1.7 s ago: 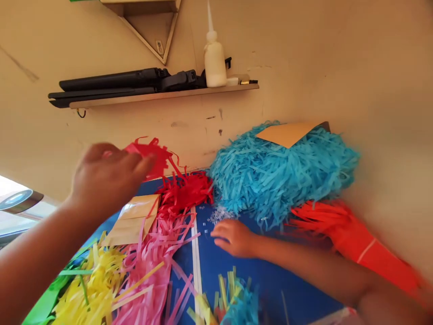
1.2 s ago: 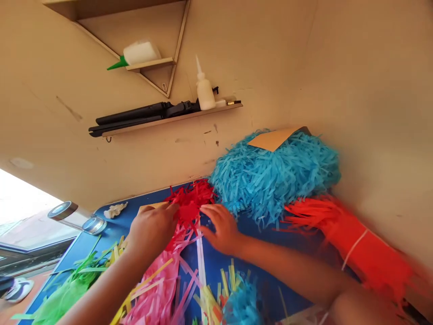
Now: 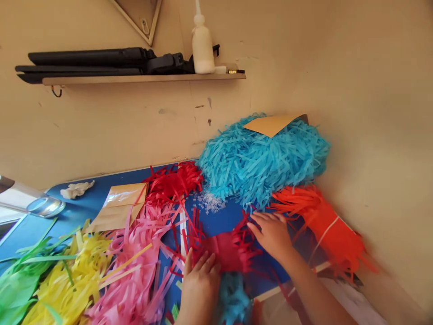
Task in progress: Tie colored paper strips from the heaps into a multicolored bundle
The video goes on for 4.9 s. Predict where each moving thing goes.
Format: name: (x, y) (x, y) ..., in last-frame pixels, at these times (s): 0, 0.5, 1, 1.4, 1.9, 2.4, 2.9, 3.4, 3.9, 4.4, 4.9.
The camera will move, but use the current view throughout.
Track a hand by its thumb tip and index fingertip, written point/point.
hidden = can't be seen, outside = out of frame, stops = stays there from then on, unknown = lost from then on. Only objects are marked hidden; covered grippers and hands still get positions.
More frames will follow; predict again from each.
red fringed paper sheet: (223, 250) (216, 245) (219, 243) (219, 245) (219, 245) (219, 244) (217, 241) (217, 240) (221, 238) (223, 237) (203, 244)
left hand: (215, 271)/(223, 266) (175, 260)/(174, 247) (206, 255)/(210, 254) (205, 245)/(201, 254) (204, 245)/(201, 245) (212, 260)/(215, 252) (206, 250)/(210, 246) (206, 240)/(202, 249) (206, 243)/(213, 241) (207, 242)/(214, 240) (184, 240)/(188, 238)
right hand: (247, 224)/(246, 219) (236, 250)/(230, 252) (235, 242)/(234, 246) (231, 234)/(234, 239) (232, 232)/(235, 235) (234, 248)/(226, 247) (228, 241)/(227, 240) (230, 232)/(234, 235) (232, 234)/(235, 234) (236, 225)/(241, 225) (223, 239)/(229, 243)

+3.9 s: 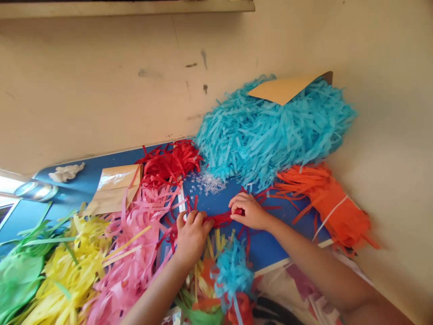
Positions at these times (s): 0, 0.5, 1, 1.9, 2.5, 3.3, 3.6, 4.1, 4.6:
red fringed paper sheet: (221, 219) (223, 219) (201, 225) (217, 219) stops
left hand: (205, 224)/(212, 221) (206, 223)/(213, 221) (181, 223)/(186, 220) (205, 223)/(205, 225) (205, 221)/(211, 219) (207, 224)/(214, 220) (205, 223)/(208, 226) (207, 220)/(205, 225) (209, 227)/(218, 222)
right hand: (232, 215)/(235, 215) (237, 207)/(241, 207) (223, 220)/(229, 224) (231, 211)/(234, 213) (230, 211)/(229, 210) (223, 215)/(224, 217) (228, 214)/(231, 215) (231, 211)/(233, 212) (224, 217)/(224, 218)

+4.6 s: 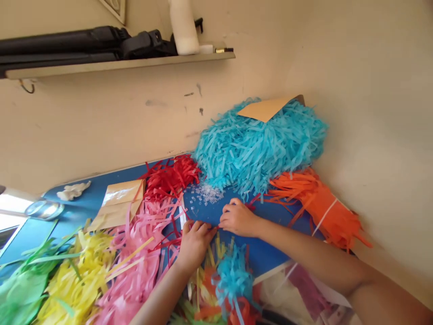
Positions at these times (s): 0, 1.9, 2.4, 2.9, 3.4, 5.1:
red fringed paper sheet: (217, 227) (196, 276) (200, 286) outside outside outside
left hand: (209, 235)/(218, 230) (181, 250)/(181, 247) (204, 232)/(205, 238) outside (89, 307)/(98, 309) outside
right hand: (223, 224)/(223, 226) (234, 188)/(231, 191) (218, 229)/(213, 231) (205, 249)/(201, 250) (167, 265)/(166, 267) (186, 287)/(180, 285)

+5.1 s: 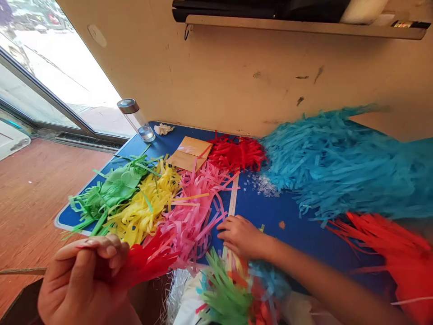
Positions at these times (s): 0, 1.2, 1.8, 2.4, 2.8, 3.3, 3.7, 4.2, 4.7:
red fringed paper sheet: (142, 262) (158, 258) (184, 265) (212, 264) (272, 250) (286, 252) (283, 251) (283, 250) (284, 254)
multicolored paper tassel bundle: (240, 289) (240, 291) (251, 288) (299, 274) stops
left hand: (107, 243)/(96, 250) (146, 235)/(145, 235) (222, 294)/(224, 304) (225, 233)/(224, 240) (278, 237)/(277, 241) (291, 244)/(292, 245) (288, 245)/(291, 247) (283, 247)/(287, 246) (289, 252)/(290, 254)
right hand: (224, 243)/(218, 238) (233, 269)/(236, 265) (233, 255)/(236, 256) (233, 228)/(231, 229) (284, 240)/(286, 232) (298, 244)/(301, 245) (294, 246)/(302, 252) (292, 250)/(298, 251) (299, 250)/(298, 255)

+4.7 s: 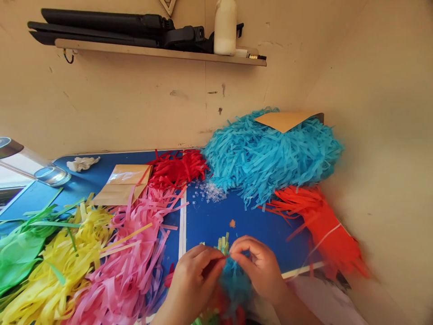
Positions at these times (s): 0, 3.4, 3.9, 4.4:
red fringed paper sheet: (221, 264) (258, 304) (237, 302) (214, 301)
white string: hidden (295, 247) (286, 259) (245, 250)
left hand: (224, 259)/(225, 261) (278, 281)/(269, 294) unknown
right hand: (232, 253)/(232, 258) (292, 256)/(280, 257) (379, 188)/(386, 193) (259, 252)/(250, 261)

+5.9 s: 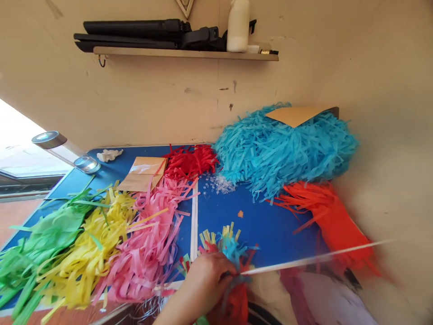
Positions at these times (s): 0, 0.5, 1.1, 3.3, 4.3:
red fringed paper sheet: (233, 302) (214, 271) stops
white string: (304, 261) (273, 262) stops
pink fringed paper sheet: hidden hidden (155, 242) (229, 216) (231, 212)
left hand: (231, 277)/(244, 280) (165, 235)/(165, 232) (156, 234)/(159, 238) (222, 226)/(232, 221) (220, 208)/(219, 213)

